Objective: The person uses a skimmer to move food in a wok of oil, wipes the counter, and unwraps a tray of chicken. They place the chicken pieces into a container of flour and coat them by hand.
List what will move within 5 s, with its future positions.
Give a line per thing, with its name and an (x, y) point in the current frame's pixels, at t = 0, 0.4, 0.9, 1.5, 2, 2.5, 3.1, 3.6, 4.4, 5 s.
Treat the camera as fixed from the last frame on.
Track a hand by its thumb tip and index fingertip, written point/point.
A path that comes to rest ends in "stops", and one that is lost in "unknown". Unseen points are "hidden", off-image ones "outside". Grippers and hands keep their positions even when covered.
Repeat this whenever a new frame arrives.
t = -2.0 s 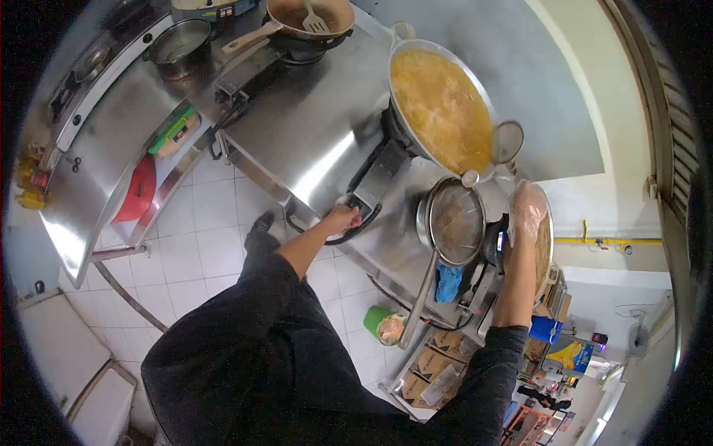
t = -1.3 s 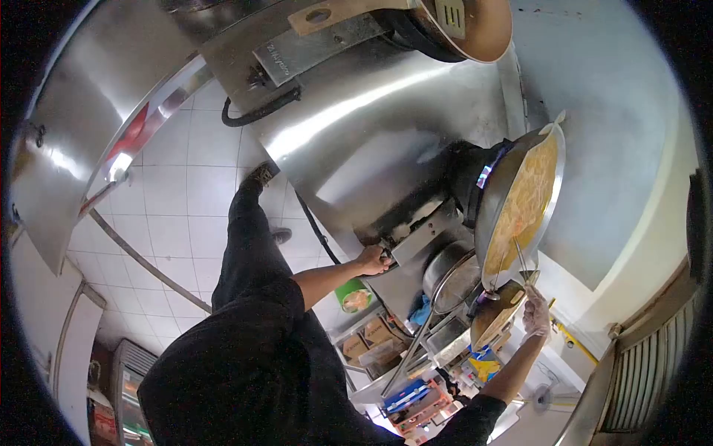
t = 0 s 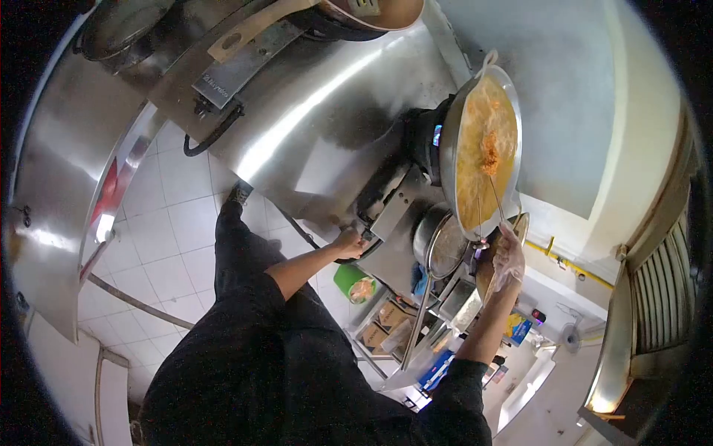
small wire mesh skimmer: (490, 162) (508, 163) (513, 180) (511, 287) (455, 262) (466, 267) (521, 319) (507, 303) (515, 310) (524, 307)
left hand: (365, 251)/(359, 250) (307, 238)/(295, 245) (192, 237)/(188, 250) (241, 281)/(241, 287) (418, 352)/(414, 349) (404, 351)/(403, 349) (312, 320)/(308, 315) (322, 338)/(317, 338) (322, 323)/(317, 320) (307, 316)/(302, 314)
right hand: (506, 228)/(508, 236) (500, 230)/(504, 227) (508, 254)/(505, 251) (473, 337)/(471, 334) (432, 304)/(443, 298) (433, 299)/(431, 296) (509, 331)/(508, 330) (510, 313)/(509, 314) (512, 328)/(512, 326) (511, 330)/(507, 324)

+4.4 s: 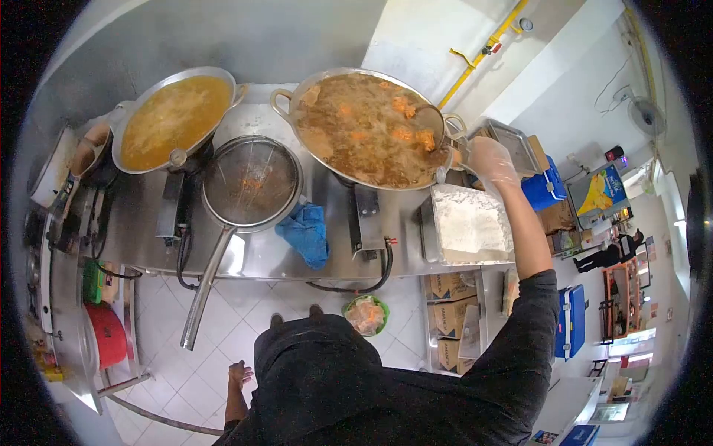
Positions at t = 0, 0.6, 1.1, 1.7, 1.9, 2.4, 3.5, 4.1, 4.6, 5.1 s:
small wire mesh skimmer: (427, 128) (379, 98) (306, 116) hidden hidden hidden (376, 122) (363, 118) (372, 135) (379, 125)
left hand: (242, 361)/(245, 363) (228, 360)/(232, 362) (220, 353)/(224, 354) (223, 351)/(228, 352) (224, 352)/(228, 354) (234, 368)/(238, 371) (233, 365)/(237, 367) (234, 360)/(238, 361) (238, 371)/(242, 374) (226, 351)/(229, 353)
right hand: (475, 153)/(478, 154) (432, 150)/(430, 155) (362, 159)/(354, 174) (354, 155)/(362, 156) (360, 164)/(361, 157) (359, 140)/(362, 143) (378, 162)/(378, 168) (382, 172)/(386, 173) (406, 196)/(413, 205) (411, 195)/(417, 194)

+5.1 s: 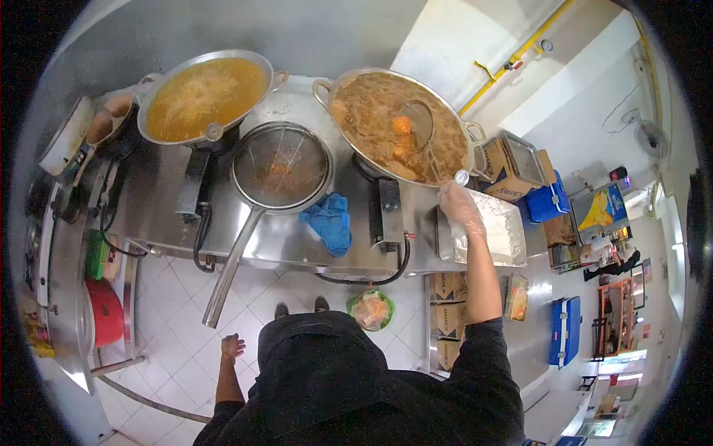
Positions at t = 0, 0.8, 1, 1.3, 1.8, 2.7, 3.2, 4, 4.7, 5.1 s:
small wire mesh skimmer: (416, 125) (305, 130) (280, 153) (294, 161) (291, 139) (286, 166) (286, 166) (286, 166) hidden hidden
large long-handled mesh strainer: (281, 166) (277, 168) (271, 166) (275, 161) (276, 150) (281, 172) stops
blue cloth: (329, 223) (329, 223) (329, 223) (329, 223) (329, 223) (329, 223) (339, 251) (519, 355) (510, 356) (510, 356)
left hand: (237, 335)/(239, 337) (222, 269)/(233, 269) (236, 284)/(237, 276) (232, 286)/(227, 280) (232, 292)/(222, 276) (230, 273)/(249, 277) (222, 354)/(229, 360) (410, 348)/(403, 345) (521, 292)/(518, 290) (530, 299)/(526, 297)
right hand: (442, 190)/(447, 190) (335, 231)/(335, 229) (320, 225)/(321, 222) (345, 231)/(344, 228) (342, 233)/(338, 229) (337, 235)/(355, 220) (345, 266)/(347, 252) (515, 355)/(516, 356) (523, 300)/(521, 309) (519, 312)/(519, 309)

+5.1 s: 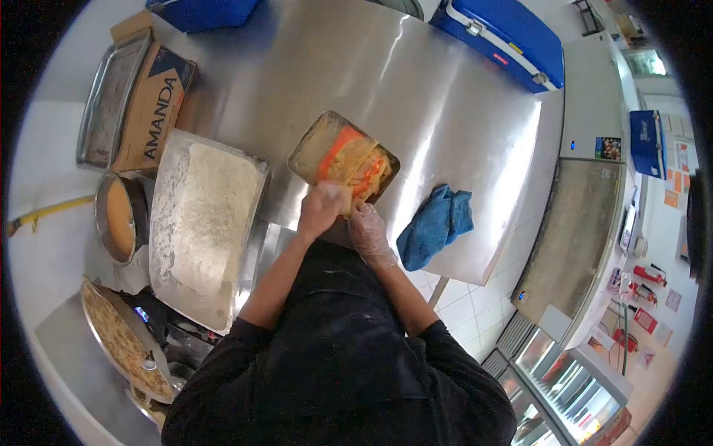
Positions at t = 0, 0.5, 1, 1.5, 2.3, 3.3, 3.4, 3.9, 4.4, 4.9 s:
orange-striped plastic bag of chicken: (352, 165) (356, 161) (341, 165) (313, 178) (327, 179) (318, 173) (319, 175) (316, 179) (319, 178) (309, 186)
raw chicken piece: hidden hidden (385, 181) (181, 202) stops
left hand: (341, 191)/(336, 185) (371, 197)/(363, 204) (322, 202)/(327, 215) (317, 225)/(326, 231) (304, 229)/(316, 234) (300, 243)/(311, 245) (286, 239)/(302, 240) (283, 237)/(299, 239) (302, 246)/(313, 249) (287, 243)/(301, 242)
right hand: (356, 219)/(352, 213) (387, 183)/(392, 178) (388, 180)/(388, 178) (290, 186)/(286, 177) (348, 202)/(345, 198) (312, 207)/(325, 193) (320, 201)/(322, 188) (330, 198)/(327, 196) (333, 197)/(337, 190) (326, 201)/(327, 189)

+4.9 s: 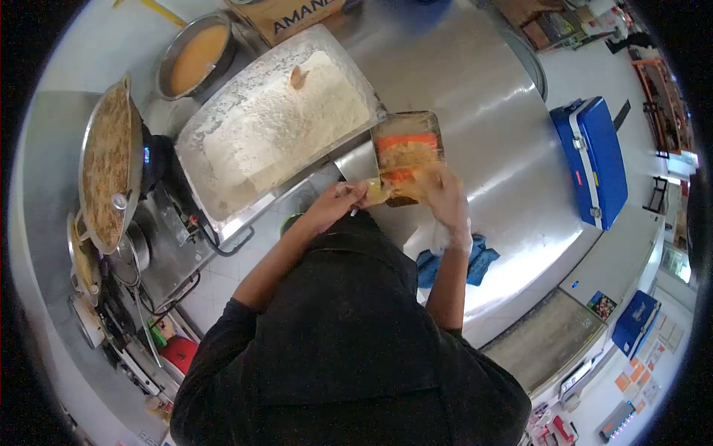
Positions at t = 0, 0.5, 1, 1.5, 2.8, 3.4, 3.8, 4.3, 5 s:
orange-striped plastic bag of chicken: (404, 158) (414, 159) (412, 158) (411, 158) (419, 149) (412, 158) (411, 157) stops
raw chicken piece: (423, 178) (280, 95) stops
raw chicken piece: hidden hidden hidden hidden (366, 131) (287, 85) stops
left hand: (363, 187)/(369, 195) (375, 210)/(375, 216) (382, 209)/(380, 216) (375, 199)/(373, 211) (366, 192)/(370, 200) (376, 205)/(376, 215) (373, 210)/(373, 216) (368, 197)/(367, 212) (378, 215)/(378, 223)
right hand: (422, 178)/(426, 171) (412, 198)/(412, 196) (399, 197)/(401, 193) (411, 183)/(414, 182) (372, 134)/(371, 130) (402, 192)/(408, 181) (404, 186)/(410, 177) (416, 192)/(416, 189) (390, 184)/(389, 171)

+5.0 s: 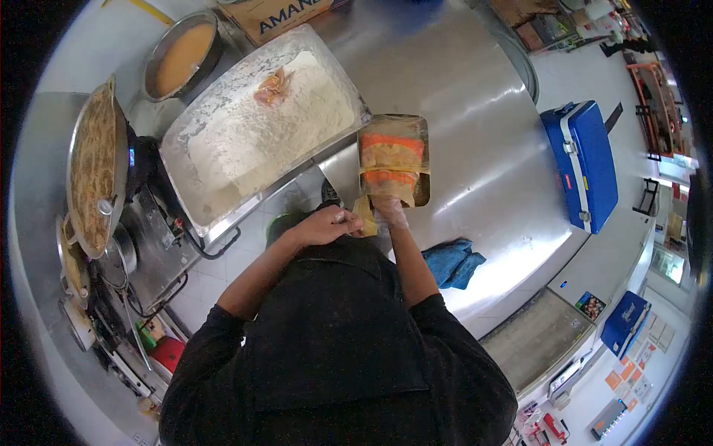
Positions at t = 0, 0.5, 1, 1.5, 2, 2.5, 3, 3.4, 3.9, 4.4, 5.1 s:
orange-striped plastic bag of chicken: (391, 161) (387, 162) (396, 158) (389, 162) (391, 164) (389, 165) (388, 170) (386, 171) (383, 169) (377, 169) (387, 169)
raw chicken piece: hidden (399, 198) (298, 92) stops
raw chicken piece: hidden hidden hidden hidden hidden hidden (407, 214) (414, 208) (412, 204) (409, 173) (311, 108)
left hand: (360, 223)/(361, 230) (342, 192)/(345, 205) (339, 195)/(343, 208) (351, 202)/(354, 214) (352, 221)/(353, 232) (342, 198)/(347, 209) (341, 192)/(349, 206) (339, 195)/(346, 200) (339, 198)/(345, 208) (338, 199)/(345, 206) (352, 223)/(356, 230)
right hand: (374, 188)/(374, 175) (397, 212)/(398, 211) (312, 93)/(320, 88) (381, 200)/(387, 192) (380, 192)/(388, 180) (393, 190)/(394, 179) (412, 207)/(406, 199) (422, 200)/(408, 194) (410, 205)/(411, 193) (400, 177)/(403, 155) (385, 212)/(383, 201)

